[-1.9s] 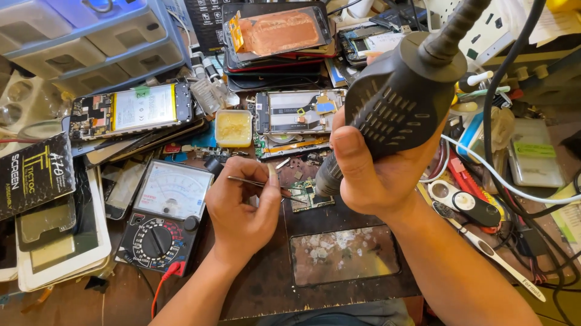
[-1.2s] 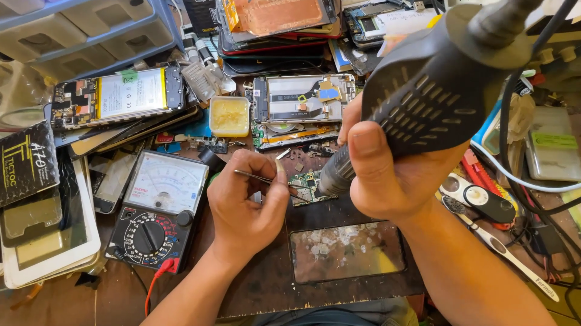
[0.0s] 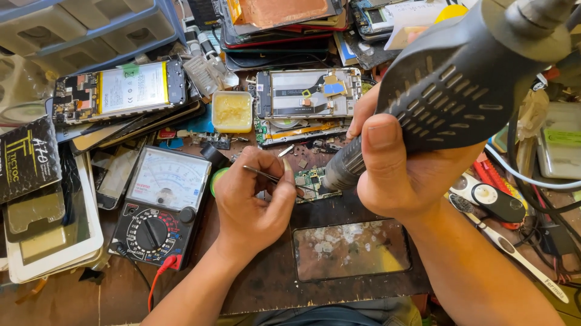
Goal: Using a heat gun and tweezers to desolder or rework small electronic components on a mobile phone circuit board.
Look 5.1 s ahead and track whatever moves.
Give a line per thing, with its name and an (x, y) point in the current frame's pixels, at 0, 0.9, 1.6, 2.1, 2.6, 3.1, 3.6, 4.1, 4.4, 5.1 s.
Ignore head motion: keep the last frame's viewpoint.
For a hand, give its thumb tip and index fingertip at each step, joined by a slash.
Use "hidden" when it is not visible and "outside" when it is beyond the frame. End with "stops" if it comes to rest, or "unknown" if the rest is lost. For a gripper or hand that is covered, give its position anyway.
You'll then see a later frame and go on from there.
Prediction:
black hot air gun: (438, 98) (447, 104) stops
right hand: (374, 119)/(419, 40) (392, 119)/(448, 38) (385, 127)/(429, 46) (399, 124)/(446, 39) (397, 121)/(449, 42) (398, 126)/(446, 50) (401, 125)/(448, 43) (396, 120)/(443, 51) (397, 125)/(457, 41) (402, 123)/(462, 46)

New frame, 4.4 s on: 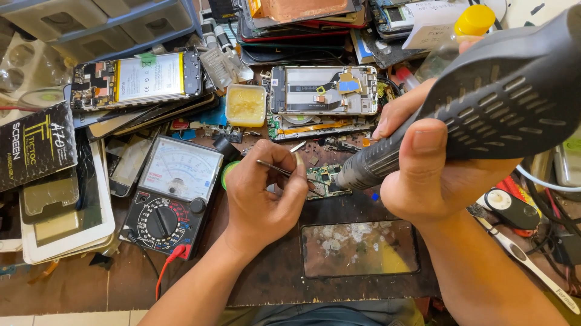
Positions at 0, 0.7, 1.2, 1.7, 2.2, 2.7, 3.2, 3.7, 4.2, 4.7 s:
right hand: (421, 124)/(487, 41) (426, 122)/(492, 46) (422, 121)/(512, 38) (414, 125)/(500, 41) (409, 125)/(502, 49) (406, 124)/(488, 52) (402, 124)/(479, 54) (406, 129)/(490, 52) (412, 125)/(489, 46) (403, 127)/(467, 52)

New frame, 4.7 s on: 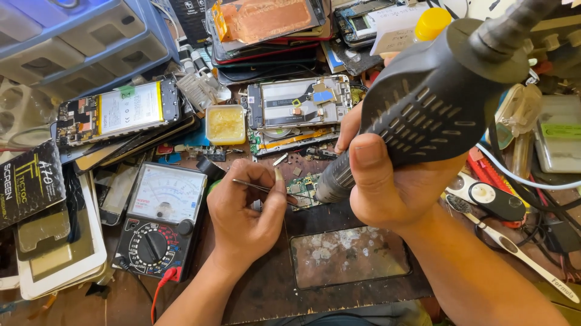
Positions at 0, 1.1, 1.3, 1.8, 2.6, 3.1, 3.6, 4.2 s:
right hand: (359, 136)/(414, 59) (370, 137)/(438, 57) (370, 136)/(449, 57) (364, 138)/(427, 61) (370, 135)/(447, 55) (363, 138)/(435, 63) (362, 142)/(437, 63) (364, 142)/(436, 58)

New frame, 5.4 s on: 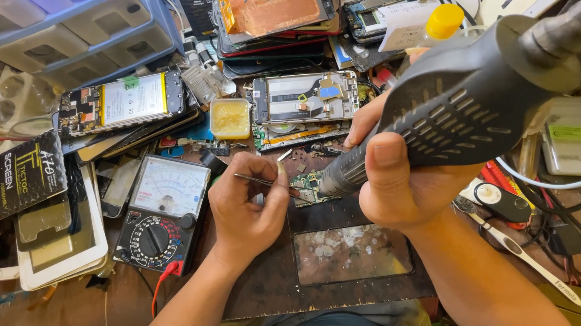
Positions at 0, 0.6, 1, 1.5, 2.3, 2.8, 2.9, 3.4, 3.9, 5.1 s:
black hot air gun: (447, 112) (448, 114) (444, 111) (453, 112) (445, 117) (427, 117) (422, 119) (419, 119) (416, 115) (411, 118)
right hand: (380, 134)/(450, 59) (380, 138)/(445, 64) (379, 137)/(460, 50) (386, 135)/(457, 59) (402, 127)/(451, 44) (420, 117)/(447, 54) (415, 116)/(431, 65) (419, 114)/(449, 54) (410, 118)/(419, 77) (398, 125)/(387, 121)

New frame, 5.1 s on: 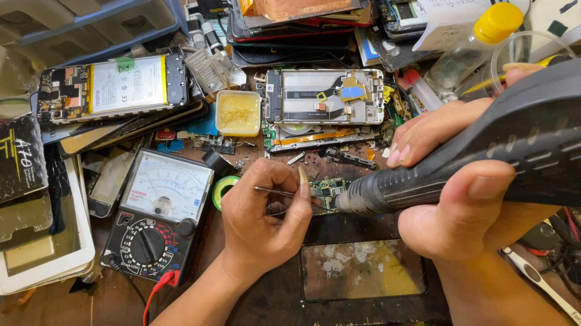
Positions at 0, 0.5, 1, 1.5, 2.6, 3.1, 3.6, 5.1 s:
black hot air gun: (490, 152) (501, 154) (499, 154) (505, 152) (507, 151) (506, 151) (507, 151) (521, 187)
metal tweezers: (291, 194) (292, 194) (291, 194) (292, 194) (292, 194) (293, 193) (292, 194) (262, 234)
left hand: (303, 180)/(291, 194) (303, 181)/(291, 195) (303, 181)/(291, 195) (302, 183)/(291, 194) (303, 180)/(291, 194) (304, 181)/(292, 195) (304, 181)/(292, 195) (279, 231)/(261, 231)
right hand: (488, 166)/(443, 144) (521, 170)/(518, 85) (506, 172)/(498, 98) (524, 170)/(522, 72) (535, 168)/(523, 82) (532, 168)/(525, 80) (530, 173)/(527, 80) outside/(535, 128)

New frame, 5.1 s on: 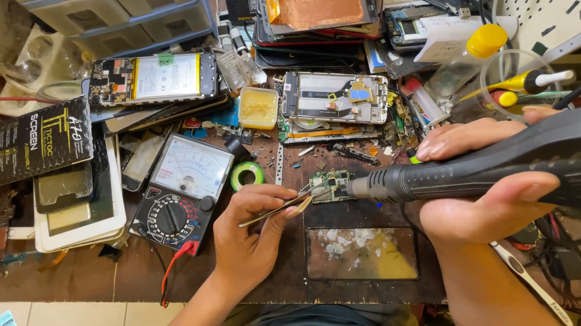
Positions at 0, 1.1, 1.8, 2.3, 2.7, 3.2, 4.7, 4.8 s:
left hand: (291, 208)/(276, 206) (303, 209)/(285, 207) (302, 206)/(286, 202) (303, 207)/(287, 205) (303, 208)/(289, 206) (304, 207)/(288, 205) (302, 210)/(285, 209) (300, 212)/(286, 210)
right hand: (543, 178)/(510, 122) (547, 178)/(500, 126) (528, 172)/(444, 164) (546, 167)/(442, 157) (529, 171)/(457, 151) (542, 169)/(450, 153) (529, 172)/(486, 133) (527, 168)/(457, 151)

